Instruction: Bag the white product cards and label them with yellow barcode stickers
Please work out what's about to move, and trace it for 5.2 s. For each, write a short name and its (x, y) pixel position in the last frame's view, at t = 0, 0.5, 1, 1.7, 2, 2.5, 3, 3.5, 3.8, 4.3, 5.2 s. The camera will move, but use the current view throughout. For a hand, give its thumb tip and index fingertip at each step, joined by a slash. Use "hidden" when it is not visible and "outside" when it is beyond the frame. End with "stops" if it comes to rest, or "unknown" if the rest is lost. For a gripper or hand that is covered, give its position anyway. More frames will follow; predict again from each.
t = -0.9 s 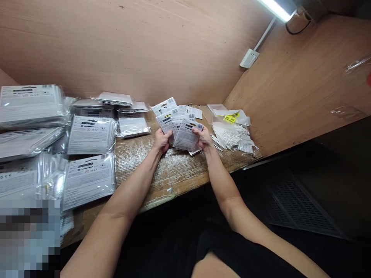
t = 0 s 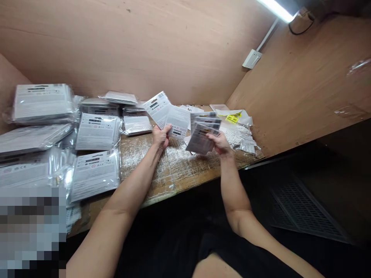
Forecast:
stack of white product cards: (203, 134) (180, 136) (209, 148) (224, 157) (219, 152) (226, 139) (217, 141) (213, 142) (210, 145) (217, 155) (224, 160)
left hand: (173, 125)/(167, 121) (167, 117)/(170, 121) (165, 121)/(159, 119) (162, 127)/(156, 121) (186, 133)/(183, 132) (197, 140)/(196, 139) (196, 140)/(190, 135) (195, 138)/(190, 136) (196, 139)/(193, 138) (206, 150)/(203, 161) (201, 153)/(200, 153)
right hand: (205, 134)/(204, 130) (191, 139)/(189, 138) (204, 160)/(204, 153) (224, 157)/(224, 150) (219, 151)/(219, 145) (228, 135)/(228, 135) (222, 143)/(220, 140) (220, 144)/(220, 141) (215, 146)/(214, 144) (225, 155)/(221, 151) (220, 156)/(220, 154)

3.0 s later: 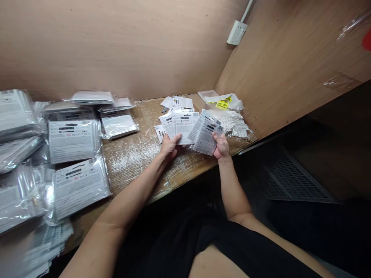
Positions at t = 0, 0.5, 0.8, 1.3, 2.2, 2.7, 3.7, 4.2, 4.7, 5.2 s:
stack of white product cards: (205, 133) (201, 134) (199, 138) (208, 147) (217, 149) (203, 155) stops
small bunch of white product cards: (160, 133) (160, 133) (160, 133) (160, 133) (160, 133) (168, 131) (168, 138) (157, 132) (161, 133) (168, 126)
left hand: (184, 134)/(179, 129) (183, 132)/(178, 130) (184, 134)/(182, 132) (196, 143)/(195, 154) (192, 146)/(192, 146) (183, 143)/(172, 127) (162, 136)/(152, 130) (155, 128)/(147, 125) (156, 128)/(149, 125) (161, 124)/(156, 123)
right hand: (212, 133)/(210, 130) (210, 135)/(211, 131) (205, 138)/(205, 135) (216, 145)/(213, 141) (213, 146)/(213, 143) (185, 140)/(190, 126) (164, 133)/(159, 128) (166, 114)/(175, 108) unknown

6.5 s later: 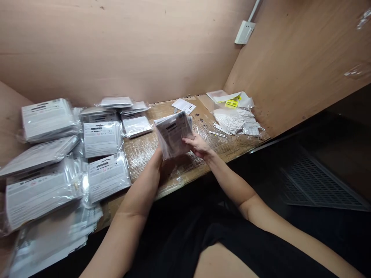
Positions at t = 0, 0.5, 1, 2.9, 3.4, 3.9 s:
stack of white product cards: (174, 135) (165, 119) (162, 121) hidden (152, 99) (204, 178)
white product card: (184, 106) (181, 104) (194, 101) hidden hidden hidden
clear plastic bag: hidden hidden hidden hidden (192, 153) (197, 164)
right hand: (181, 139)/(180, 134) (182, 100)/(187, 107) (199, 96)/(198, 93) (225, 106)/(228, 109) (186, 170)/(187, 167) (231, 165)/(208, 153)

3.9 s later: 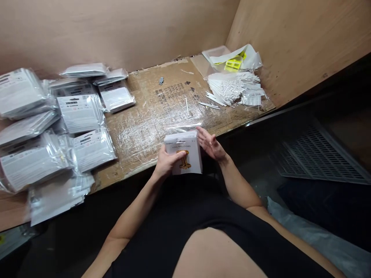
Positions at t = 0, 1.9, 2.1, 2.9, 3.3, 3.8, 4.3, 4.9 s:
stack of white product cards: (183, 152) (197, 146) (189, 146) (202, 174) (203, 175) (190, 187) (194, 182) (194, 174)
clear plastic bag: (183, 130) (183, 130) (183, 130) (183, 130) (175, 147) (175, 149) (175, 145) (173, 140)
left hand: (189, 152)/(182, 144) (183, 170)/(181, 168) unknown
right hand: (211, 140)/(193, 127) (203, 157)/(204, 148) (197, 158)/(193, 156) (210, 173)/(204, 164) (210, 170)/(202, 165) (196, 183)/(188, 183) (197, 178)/(191, 177) (197, 171)/(193, 160)

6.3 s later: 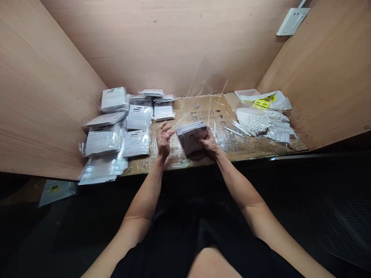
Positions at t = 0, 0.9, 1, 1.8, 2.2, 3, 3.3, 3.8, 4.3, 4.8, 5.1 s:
stack of white product cards: (192, 137) (190, 140) (189, 141) (188, 139) (191, 143) (197, 194) (199, 193) (209, 148) (223, 141) (196, 204) (198, 210)
clear plastic bag: (203, 93) (190, 104) (188, 104) (170, 94) (164, 94) (178, 150) (180, 154) (171, 153) (170, 159) (181, 163) (189, 162)
left hand: (171, 131)/(167, 123) (173, 132)/(164, 125) (171, 130)/(163, 121) (185, 136)/(174, 123) (176, 129)/(170, 122) (180, 167)/(179, 169) (176, 171)/(181, 174) (161, 161)/(167, 162) (167, 169)/(173, 172) (180, 178)/(187, 179) (183, 177)/(190, 179)
right hand: (195, 139)/(198, 129) (194, 143)/(197, 130) (194, 144)/(196, 131) (192, 143)/(196, 124) (194, 143)/(194, 132) (202, 194)/(193, 188) (201, 196)/(196, 185) (209, 148)/(206, 138) (219, 148)/(223, 142) (200, 207)/(193, 201) (200, 212)/(195, 207)

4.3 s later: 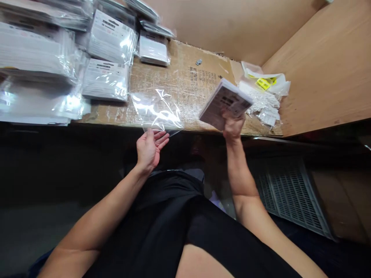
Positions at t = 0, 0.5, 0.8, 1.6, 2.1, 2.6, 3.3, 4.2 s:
stack of white product cards: (225, 105) (181, 166) (180, 172) (188, 140) (193, 99) (182, 98) (181, 103) (180, 97)
clear plastic bag: (158, 111) (172, 119) (182, 120) (179, 85) (214, 8) (182, 100) stops
left hand: (150, 124)/(157, 130) (167, 138)/(172, 142) (170, 137)/(175, 143) (165, 125)/(169, 124) (175, 88)/(175, 100) (177, 97)/(173, 91) (170, 110)/(165, 103) (180, 94)/(171, 89)
right hand: (221, 112)/(224, 107) (185, 168)/(176, 164) (184, 173)/(177, 170) (188, 141)/(188, 132) (192, 102)/(200, 90) (195, 100)/(196, 91) (189, 114)/(191, 111) (192, 109)/(197, 102)

